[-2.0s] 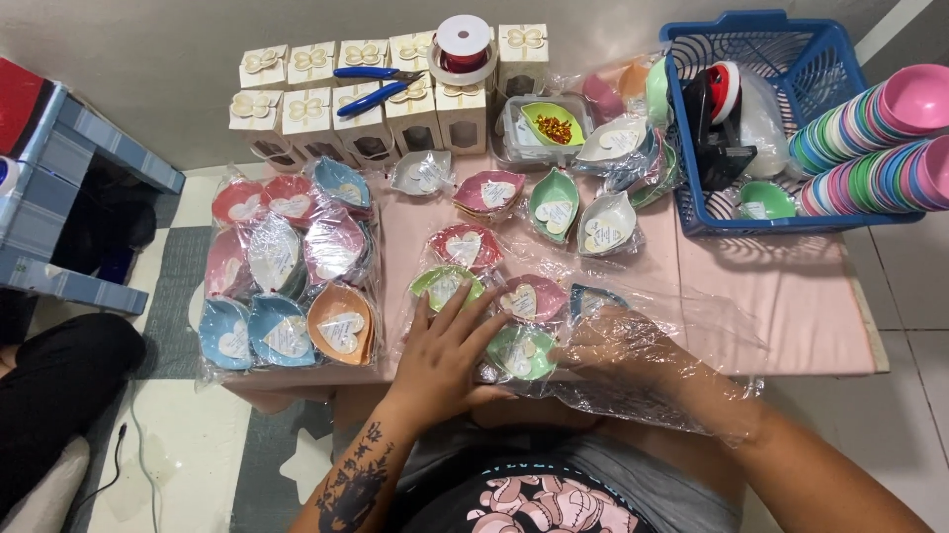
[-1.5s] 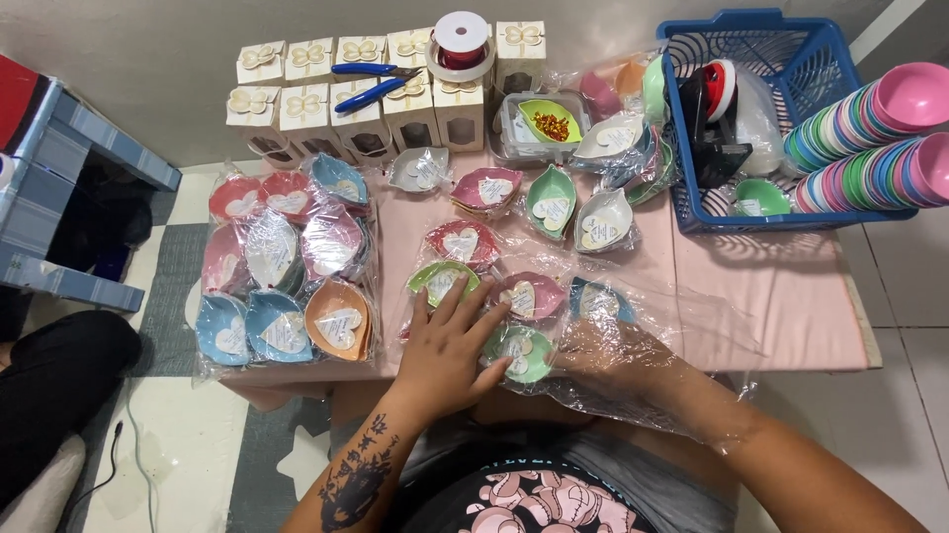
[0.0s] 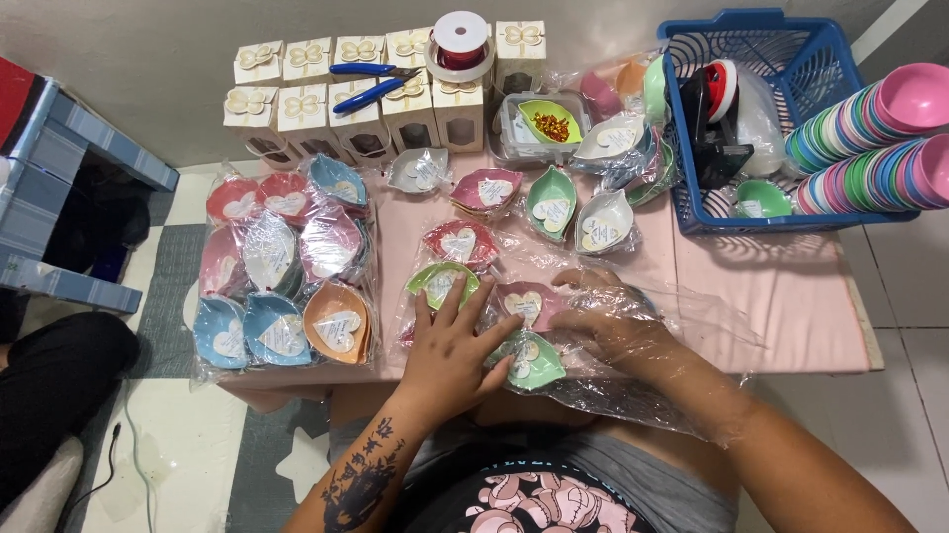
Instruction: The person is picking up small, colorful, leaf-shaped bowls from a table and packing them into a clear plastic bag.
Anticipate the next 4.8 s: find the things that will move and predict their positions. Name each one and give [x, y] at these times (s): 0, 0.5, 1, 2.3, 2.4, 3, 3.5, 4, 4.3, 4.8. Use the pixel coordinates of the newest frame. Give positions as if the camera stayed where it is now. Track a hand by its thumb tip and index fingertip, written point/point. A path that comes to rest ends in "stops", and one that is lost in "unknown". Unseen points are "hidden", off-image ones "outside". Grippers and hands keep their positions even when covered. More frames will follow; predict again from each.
blue leaf-shaped bowl: [615, 301] [615, 301] [623, 313] [564, 273] [560, 272] [553, 272] [555, 271] [552, 267] [551, 265] [545, 267]
pink leaf-shaped bowl: [529, 305] [531, 304] [531, 306] [533, 309] [534, 309] [539, 313] [546, 315] stops
left hand: [508, 358]/[518, 320] [520, 358]/[531, 319] [528, 360]/[538, 323] [524, 365]/[540, 331] [524, 365]/[539, 331] [524, 365]/[540, 327] [534, 329]/[550, 287] [532, 328]/[549, 289] stops
right hand: [578, 340]/[555, 325] [555, 336]/[540, 319] [623, 344]/[619, 319] [598, 310]/[570, 293] [590, 316]/[564, 295] [582, 308]/[569, 285] [591, 296]/[589, 277] [595, 298]/[593, 280] [591, 297]/[586, 283] [588, 297]/[582, 278]

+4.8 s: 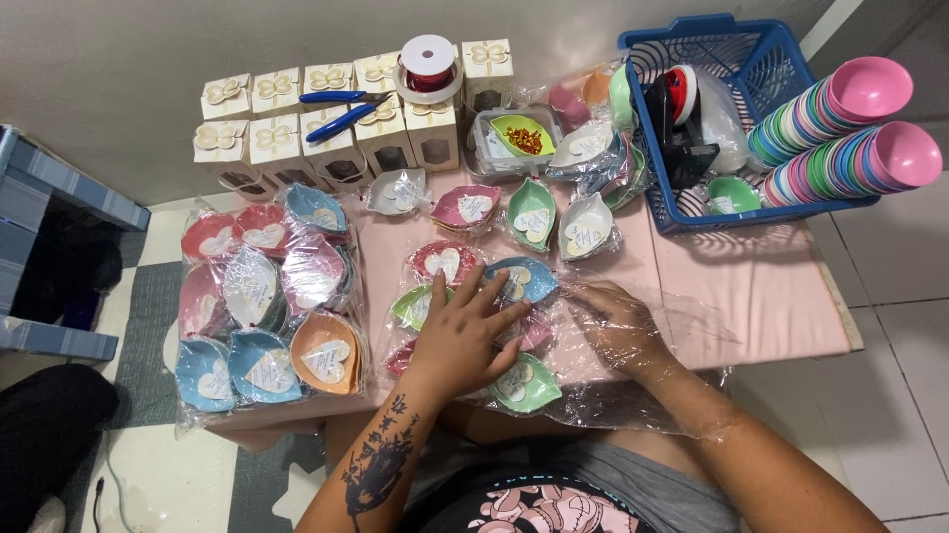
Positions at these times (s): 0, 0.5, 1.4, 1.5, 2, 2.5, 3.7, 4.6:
clear plastic bag: [562, 338] [561, 337] [559, 336] [558, 334] [545, 326] [546, 324] [543, 323] [553, 326]
blue leaf-shaped bowl: [520, 281] [516, 279] [516, 278] [514, 276] [499, 268] stops
pink leaf-shaped bowl: [531, 327] [530, 327] [526, 325] [524, 323] [510, 315] stops
mint green leaf-shaped bowl: [523, 383] [523, 383] [523, 383] [523, 383] [516, 375] [509, 369] stops
left hand: [517, 341]/[526, 306] [517, 341]/[525, 303] [523, 344]/[523, 299] [523, 342]/[522, 297] [515, 332]/[507, 288] [503, 322]/[507, 289] [501, 331]/[494, 286] [502, 332]/[499, 287]
right hand: [570, 306]/[563, 288] [566, 316]/[556, 291] [547, 337]/[545, 305] [549, 338]/[546, 306] [562, 388]/[545, 364] [539, 377]/[535, 343] [537, 373]/[537, 347] [645, 231]/[627, 220]

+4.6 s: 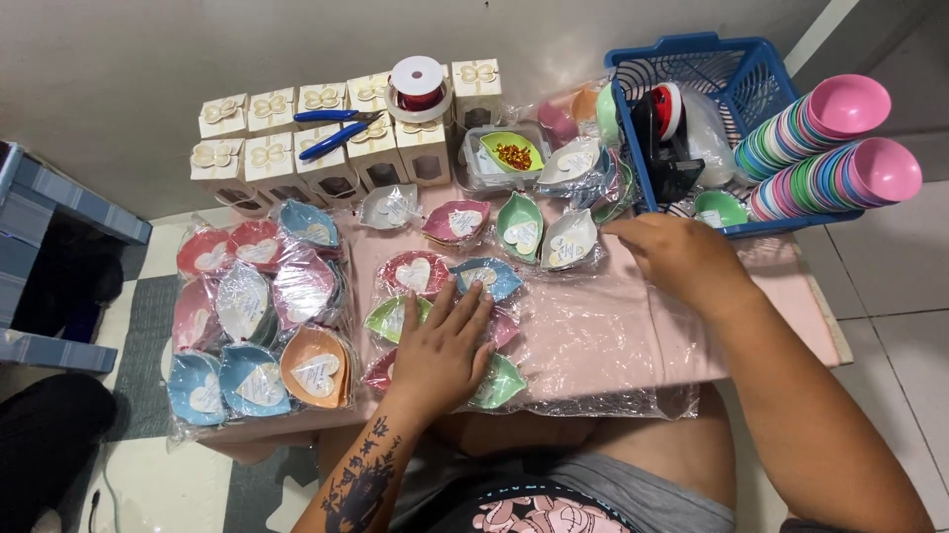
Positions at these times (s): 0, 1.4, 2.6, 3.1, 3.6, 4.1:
white leaf-shaped bowl: [569, 240] [675, 272] [570, 360] [568, 335] [540, 343] [522, 357]
right hand: [631, 244]/[613, 233] [715, 293]/[713, 281] [612, 373]/[602, 352] [614, 350]/[602, 340] [581, 347]/[570, 340] [572, 364]/[556, 355]

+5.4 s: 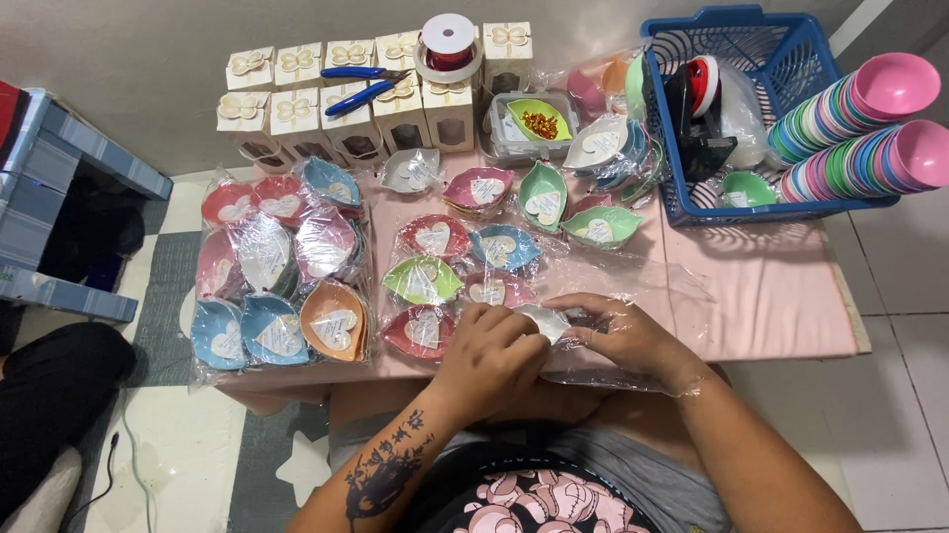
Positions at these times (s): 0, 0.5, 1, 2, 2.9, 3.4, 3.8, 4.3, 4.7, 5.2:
white leaf-shaped bowl: [540, 324] [525, 331] [512, 337] [504, 344] [518, 348] stops
light green leaf-shaped bowl: [601, 225] [601, 225] [601, 225] [601, 225] [601, 225] [601, 225] [601, 225] [601, 225] [606, 230] [756, 299]
left hand: [551, 347]/[541, 345] [568, 342]/[561, 340] [491, 386]/[490, 290] [511, 387]/[496, 298] [513, 317]/[505, 274] [514, 305]/[500, 263] stops
right hand: [564, 336]/[547, 307] [563, 349]/[542, 320] [558, 352]/[544, 324] [540, 350]/[535, 326] [535, 361]/[527, 332] [541, 358]/[529, 328] [609, 332]/[594, 323] [667, 248]/[648, 223] [650, 248]/[642, 237] [793, 340]/[802, 321]

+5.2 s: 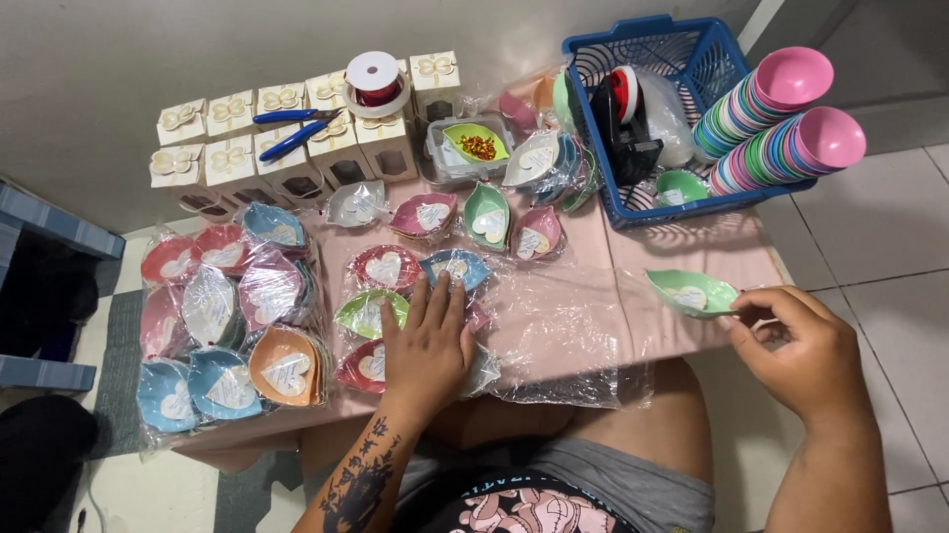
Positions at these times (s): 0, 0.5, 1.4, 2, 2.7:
light green leaf-shaped bowl: [692, 293] [588, 328] [497, 311] [487, 308] [481, 311]
right hand: [733, 328]/[738, 309] [641, 353]/[631, 335] [530, 333]/[524, 306] [532, 316]/[536, 268] [508, 323]/[505, 290]

